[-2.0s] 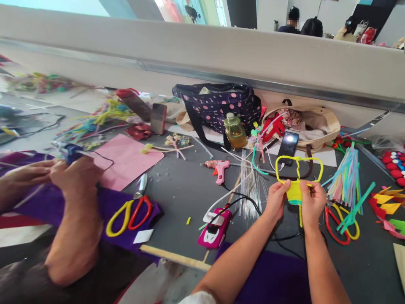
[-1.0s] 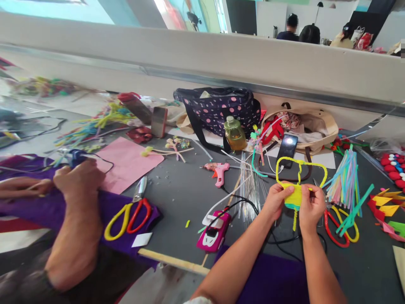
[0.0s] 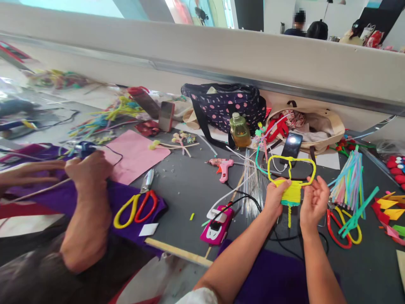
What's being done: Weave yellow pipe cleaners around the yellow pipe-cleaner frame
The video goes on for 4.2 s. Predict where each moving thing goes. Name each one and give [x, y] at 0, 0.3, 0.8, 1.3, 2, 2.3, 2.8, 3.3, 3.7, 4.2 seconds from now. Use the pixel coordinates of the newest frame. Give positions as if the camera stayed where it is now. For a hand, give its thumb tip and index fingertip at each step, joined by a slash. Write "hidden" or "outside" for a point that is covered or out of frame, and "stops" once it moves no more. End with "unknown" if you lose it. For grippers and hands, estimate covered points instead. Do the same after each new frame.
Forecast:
yellow pipe-cleaner frame with green trim: [291, 186] [292, 188] [294, 188] [299, 190] [298, 189] [297, 188] [294, 187] [297, 190] stops
left hand: [292, 182]/[289, 185] [293, 183]/[290, 186] [295, 185]/[291, 188] [296, 187]/[295, 189] [294, 181]/[295, 186] [290, 179]/[290, 183] [289, 179]/[287, 181] [294, 185]/[288, 186] [300, 192]/[295, 182] [300, 192]/[293, 183]
right hand: [310, 187]/[316, 179] [308, 184]/[307, 185] [303, 188]/[304, 189] [304, 187]/[304, 190] [303, 187]/[304, 188] [301, 186]/[302, 189] [299, 186]/[300, 190] [301, 187]/[301, 191] stops

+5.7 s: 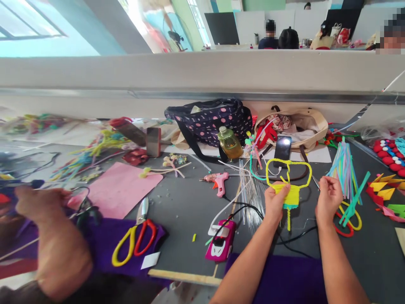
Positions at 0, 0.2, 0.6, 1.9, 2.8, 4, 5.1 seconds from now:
left hand: [292, 186]/[288, 188] [294, 189]/[292, 195] [295, 189]/[294, 193] [294, 188]/[294, 190] [300, 191]/[299, 195] [297, 190]/[297, 196] [296, 189]/[295, 191]
right hand: [320, 180]/[320, 180] [295, 185]/[294, 186] [293, 185]/[295, 187] [295, 186]/[294, 186] [298, 187]/[299, 190] [295, 186]/[294, 185] [300, 183]/[301, 184]

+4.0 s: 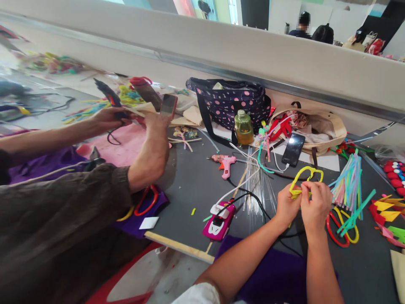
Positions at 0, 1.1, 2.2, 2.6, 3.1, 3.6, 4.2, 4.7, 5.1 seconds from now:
yellow pipe-cleaner frame with green trim: [304, 186] [301, 189] [301, 189] [298, 186] [298, 185] [298, 186] [296, 182] [296, 182] [299, 184]
left hand: [305, 191]/[303, 197] [305, 190]/[302, 191] [306, 190]/[303, 190] [302, 187]/[298, 186] [301, 187]/[300, 192] [303, 188]/[300, 187] [300, 185]/[297, 184] [300, 186]/[298, 185] [303, 187]/[301, 184]
right hand: [305, 186]/[303, 185] [310, 185]/[310, 186] [307, 185]/[304, 186] [306, 185]/[306, 184] [297, 182]/[303, 188] [304, 183]/[303, 185] [301, 185]/[300, 182] [300, 185]/[300, 182] [306, 183]/[306, 184]

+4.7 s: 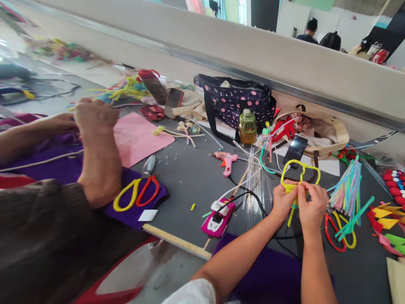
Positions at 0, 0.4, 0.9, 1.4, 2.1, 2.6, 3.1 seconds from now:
yellow pipe-cleaner frame with green trim: [298, 184] [300, 186] [297, 185] [297, 183] [300, 188] [302, 188] [306, 197]
left hand: [302, 188]/[299, 187] [304, 189]/[302, 186] [294, 187]/[297, 178] [290, 178]/[294, 182] [294, 183]/[292, 184] [300, 189]/[300, 186] [305, 199]/[305, 193]
right hand: [301, 187]/[301, 184] [308, 185]/[307, 186] [304, 188]/[302, 189] [305, 189]/[303, 191] [308, 187]/[304, 187] [312, 186]/[307, 186] [328, 180]/[324, 180]

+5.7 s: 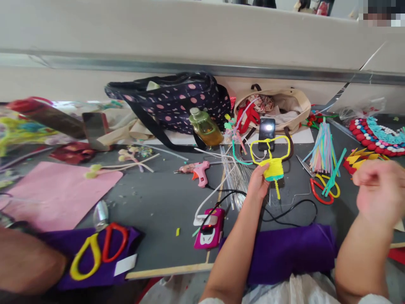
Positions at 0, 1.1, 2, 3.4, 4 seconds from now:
green pipe cleaner: [335, 171] [332, 151] [332, 141] hidden hidden
right hand: [375, 167]/[364, 173] [331, 150]/[331, 154] [326, 160]/[330, 151] [329, 156]/[327, 155] [340, 157]/[340, 158]

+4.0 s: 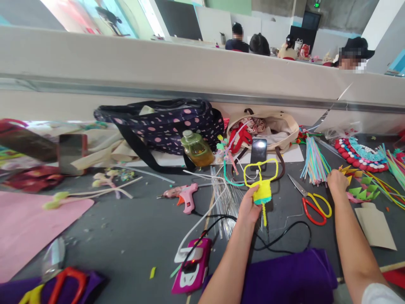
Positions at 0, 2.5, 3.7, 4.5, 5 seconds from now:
long yellow pipe cleaner: hidden [316, 130] [317, 172] [317, 185] [275, 141]
right hand: [331, 174]/[331, 175] [325, 146]/[326, 147] [279, 177]/[280, 176] [276, 182]/[275, 183] [277, 180]/[277, 178]

